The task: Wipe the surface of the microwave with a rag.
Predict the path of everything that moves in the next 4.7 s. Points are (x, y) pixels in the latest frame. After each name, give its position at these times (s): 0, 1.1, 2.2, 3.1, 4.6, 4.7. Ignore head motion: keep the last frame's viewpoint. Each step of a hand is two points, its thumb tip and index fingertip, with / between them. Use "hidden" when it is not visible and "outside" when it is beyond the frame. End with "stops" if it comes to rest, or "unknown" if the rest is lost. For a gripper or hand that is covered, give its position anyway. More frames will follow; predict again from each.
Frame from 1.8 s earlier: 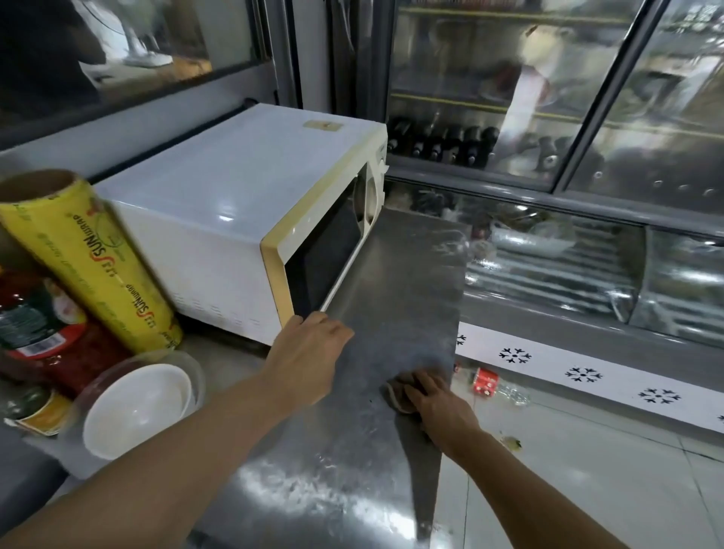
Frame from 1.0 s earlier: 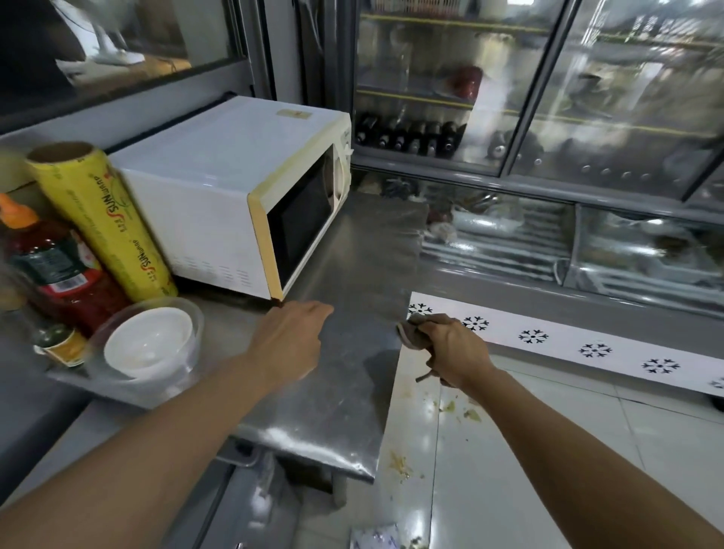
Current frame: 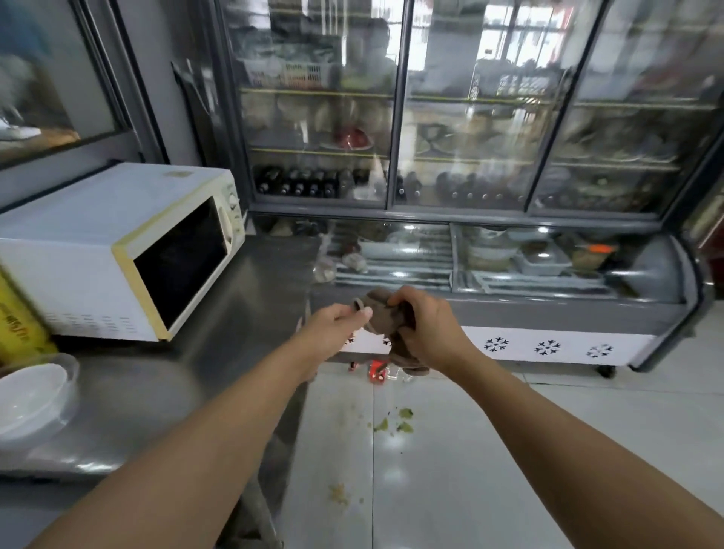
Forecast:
brown rag: (387, 319) (456, 238) (390, 211) (352, 296) (309, 360) (311, 358)
left hand: (369, 309)/(365, 315) (424, 218)/(420, 217) (373, 238)/(359, 233) (348, 323)/(332, 325) (306, 376)/(297, 372) (308, 375)/(297, 372)
right hand: (413, 326)/(392, 302) (463, 255)/(447, 254) (384, 229)/(367, 220) (350, 308)/(342, 299) (311, 368)/(299, 365) (313, 365)/(300, 363)

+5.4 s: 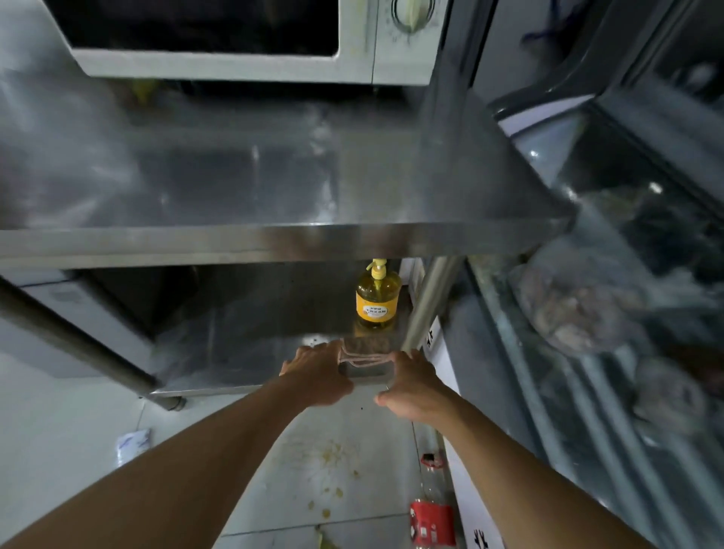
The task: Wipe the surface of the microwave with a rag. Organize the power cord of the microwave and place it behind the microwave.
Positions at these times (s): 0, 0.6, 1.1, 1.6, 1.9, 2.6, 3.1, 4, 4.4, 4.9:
left hand: (349, 380)/(349, 343) (402, 288)/(368, 232) outside outside outside outside outside outside outside outside
right hand: (375, 391)/(390, 348) (492, 297)/(493, 221) outside outside outside outside outside outside (481, 16)/(490, 15) outside

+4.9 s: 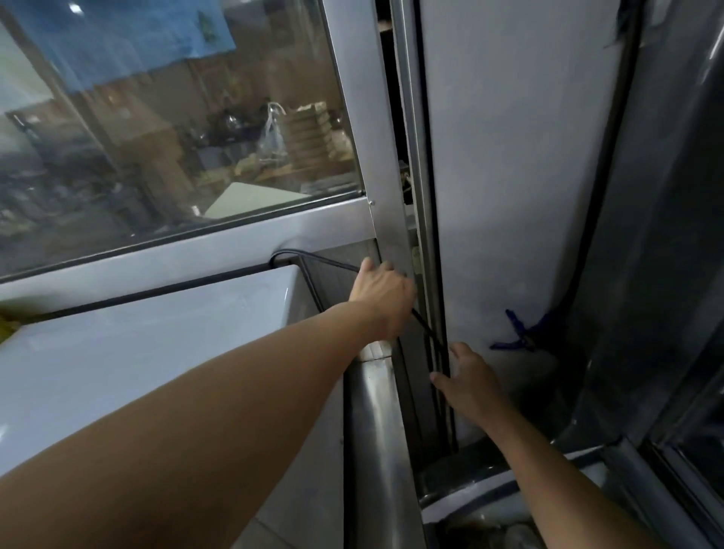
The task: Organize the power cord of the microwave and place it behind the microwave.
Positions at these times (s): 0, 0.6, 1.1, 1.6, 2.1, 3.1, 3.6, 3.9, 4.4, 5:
black microwave power cord: (425, 325) (460, 299) (409, 285) (323, 310) (114, 519) outside outside outside (184, 542) outside
left hand: (405, 302)/(406, 294) (420, 287)/(429, 287) (293, 218)/(303, 220) (171, 256)/(199, 261) outside outside outside (13, 483)/(48, 436) (105, 373)/(128, 347) (162, 366)/(186, 360)
right hand: (430, 371)/(442, 342) (459, 304)/(454, 323) (424, 349)/(420, 352) (348, 320)/(353, 352) outside (181, 428)/(199, 366) (159, 341)/(184, 264) (151, 332)/(169, 269) (211, 337)/(206, 289) (231, 373)/(214, 354)

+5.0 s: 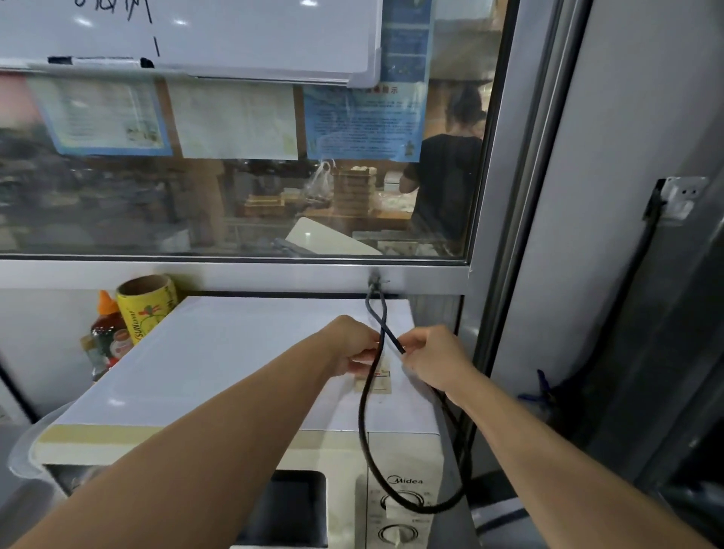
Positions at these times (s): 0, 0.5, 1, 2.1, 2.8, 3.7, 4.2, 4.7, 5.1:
black microwave power cord: (413, 506) (429, 490) (430, 339) (437, 344) (433, 332) (435, 338) (437, 330) (422, 311) (418, 314)
left hand: (370, 344)/(385, 344) (372, 348)/(388, 338) (367, 325)/(377, 306) (409, 301)/(410, 304) (400, 292)/(409, 295) (397, 304)/(395, 298) (400, 291)/(403, 288) (398, 285)/(399, 277) (376, 287)/(380, 282)
right hand: (407, 358)/(392, 345) (380, 359)/(403, 362) (440, 357)/(429, 354) (444, 364)/(432, 358) (444, 351)/(430, 346) (434, 361)/(428, 357) (433, 341)/(428, 342) (427, 302)/(415, 299) (420, 301)/(410, 310)

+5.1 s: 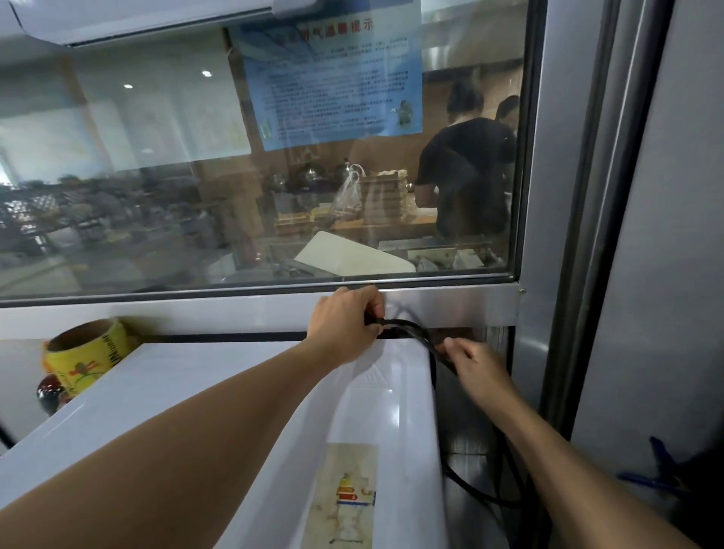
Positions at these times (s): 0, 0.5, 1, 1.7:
black microwave power cord: (441, 359) (451, 378) (447, 343) (446, 352)
left hand: (375, 322)/(378, 315) (353, 315)/(367, 316) (348, 315)/(372, 306) (345, 324)/(359, 303)
right hand: (445, 337)/(432, 351) (436, 356)/(442, 362) (460, 346)/(454, 344) (452, 360)/(453, 345)

